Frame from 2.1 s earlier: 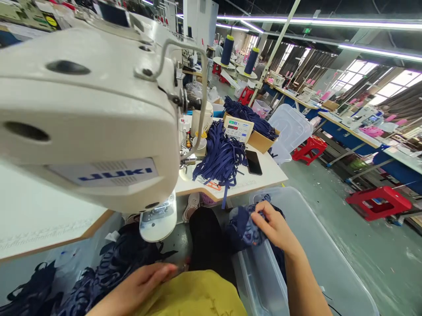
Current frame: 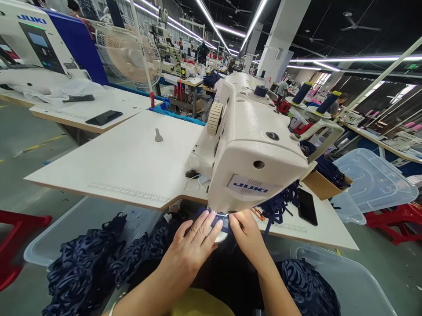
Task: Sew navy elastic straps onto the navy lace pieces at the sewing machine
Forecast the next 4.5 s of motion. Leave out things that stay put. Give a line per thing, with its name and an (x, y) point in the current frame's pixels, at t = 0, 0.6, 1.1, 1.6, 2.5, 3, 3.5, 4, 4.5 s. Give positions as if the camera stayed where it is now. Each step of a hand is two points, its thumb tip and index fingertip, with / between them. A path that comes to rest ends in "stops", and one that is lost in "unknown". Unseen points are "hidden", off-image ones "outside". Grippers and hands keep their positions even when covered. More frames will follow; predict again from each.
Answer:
navy lace piece: (223, 241) (222, 244) (221, 241) (222, 244) (220, 268) (221, 258) (224, 256) (227, 244) (229, 242)
left hand: (216, 241)/(221, 224) (216, 241)/(221, 223) (216, 239)/(218, 222) (218, 240)/(221, 222) (208, 249)/(226, 239) (201, 240)/(223, 225) (204, 239)/(223, 223) (201, 238)/(225, 220) (205, 239)/(224, 224)
right hand: (232, 215)/(231, 226) (232, 214)/(229, 224) (230, 214)/(229, 224) (234, 219)/(230, 220) (224, 222)/(224, 223) (233, 213)/(233, 215) (232, 212)/(231, 213) (259, 202)/(256, 207) (280, 198)/(276, 206)

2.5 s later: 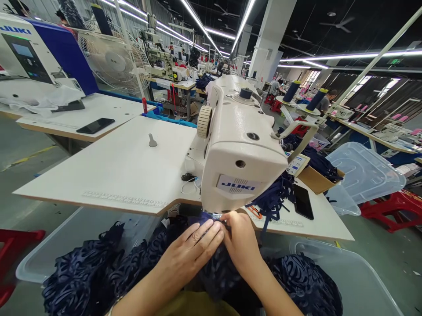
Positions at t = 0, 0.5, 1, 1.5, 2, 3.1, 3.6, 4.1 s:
navy lace piece: (218, 268) (218, 258) (221, 256) (224, 244) (226, 242) (221, 243) (220, 238) (221, 235)
navy elastic strap: hidden hidden hidden hidden (272, 201) (244, 207) (232, 214) (227, 217)
left hand: (205, 250)/(222, 239) (197, 242)/(219, 225) (200, 241)/(219, 223) (198, 240)/(220, 220) (201, 240)/(220, 225) (205, 252)/(221, 241) (207, 249)/(224, 239) (213, 249)/(225, 234)
right hand: (220, 222)/(220, 223) (228, 213)/(229, 215) (228, 212)/(227, 213) (255, 201)/(252, 206) (274, 195)/(271, 203) (226, 216)/(226, 216) (225, 217)/(225, 215) (226, 213)/(226, 212)

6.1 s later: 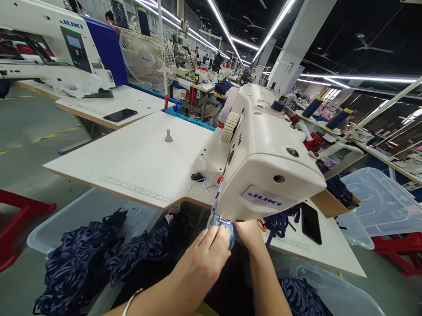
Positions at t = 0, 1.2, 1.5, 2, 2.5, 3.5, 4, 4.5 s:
navy lace piece: (229, 239) (230, 238) (228, 239) (231, 238) (220, 282) (218, 286) (209, 271) (200, 255)
navy elastic strap: hidden hidden hidden hidden (269, 256) (255, 255) (318, 252) (265, 253)
left hand: (227, 247)/(230, 231) (228, 244)/(231, 228) (226, 244)/(229, 228) (227, 246)/(234, 233) (225, 244)/(229, 243) (218, 279)/(206, 292) unknown
right hand: (230, 207)/(226, 198) (230, 207)/(228, 196) (231, 205)/(228, 196) (233, 204)/(229, 192) (257, 265)/(248, 269) (301, 223)/(302, 228) (389, 243)/(379, 243) (287, 240)/(280, 232)

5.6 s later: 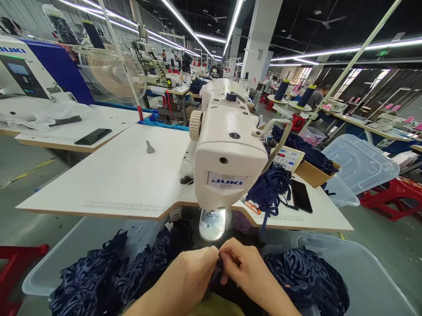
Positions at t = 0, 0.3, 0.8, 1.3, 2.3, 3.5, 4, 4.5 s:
navy lace piece: (216, 276) (219, 277) (213, 269) (220, 266) (221, 274) (210, 242) (221, 239) (218, 236)
navy elastic strap: (220, 260) (221, 253) (218, 255) (226, 240) (247, 267) (227, 215) (222, 215) hidden
left hand: (212, 262)/(210, 280) (213, 266)/(218, 277) (214, 250)/(214, 256) (221, 254)/(221, 255) (218, 264)/(228, 248) (205, 251)/(219, 240) (207, 242)/(220, 232) (218, 235)/(220, 221)
right hand: (222, 254)/(220, 261) (221, 245)/(221, 252) (222, 260)/(217, 253) (240, 242)/(234, 244) (231, 257)/(233, 260) (219, 223)/(223, 213) (225, 211)/(227, 215) unknown

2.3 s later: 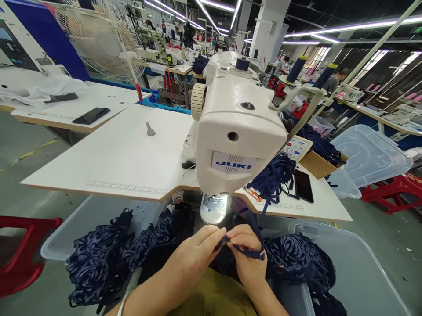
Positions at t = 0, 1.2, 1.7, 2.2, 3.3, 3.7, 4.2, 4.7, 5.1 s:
navy lace piece: (221, 256) (210, 226) (222, 224) (218, 220) (219, 218) (220, 219) (214, 227) (195, 238) (227, 242)
navy elastic strap: (247, 251) (228, 201) (223, 201) hidden (224, 203) (225, 205) (221, 208) hidden hidden
left hand: (218, 247)/(228, 232) (205, 234)/(219, 224) (207, 226)/(221, 216) (218, 220)/(221, 206) (217, 218)/(217, 205) (219, 218)/(220, 204) (212, 233)/(220, 228) (148, 220)/(152, 217) (211, 235)/(217, 235)
right hand: (230, 241)/(233, 244) (219, 208)/(224, 199) (226, 196)/(228, 201) unknown

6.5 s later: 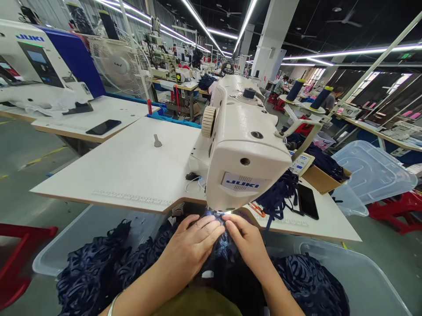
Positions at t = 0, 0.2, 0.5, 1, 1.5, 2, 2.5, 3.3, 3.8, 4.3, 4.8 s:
navy lace piece: (222, 248) (220, 246) (224, 244) (225, 242) (225, 242) (223, 242) (225, 236) (224, 243) stops
left hand: (210, 239)/(227, 230) (209, 237)/(226, 230) (212, 234)/(228, 227) (212, 230)/(223, 219) (212, 229)/(224, 218) (210, 229)/(221, 219) (225, 239)/(226, 221) (212, 239)/(225, 223) (214, 239)/(225, 222) (211, 240)/(223, 222) (209, 240)/(226, 223)
right hand: (227, 225)/(220, 219) (229, 228)/(222, 217) (233, 219)/(231, 212) (232, 212)/(236, 215) (232, 212)/(235, 215) (229, 212)/(232, 216) (232, 210)/(234, 214) (231, 211)/(231, 212) (232, 211)/(230, 208) (233, 210)/(232, 211) (230, 226)/(231, 243)

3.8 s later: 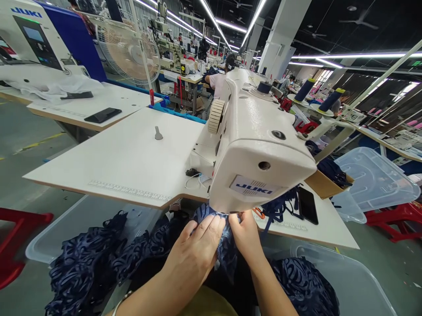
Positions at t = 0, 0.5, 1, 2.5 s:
left hand: (214, 240)/(226, 223) (211, 241)/(224, 223) (209, 241)/(226, 225) (228, 243)/(226, 224)
right hand: (233, 212)/(231, 209) (234, 211)/(233, 212) (230, 227)/(230, 244) (288, 188)/(285, 198)

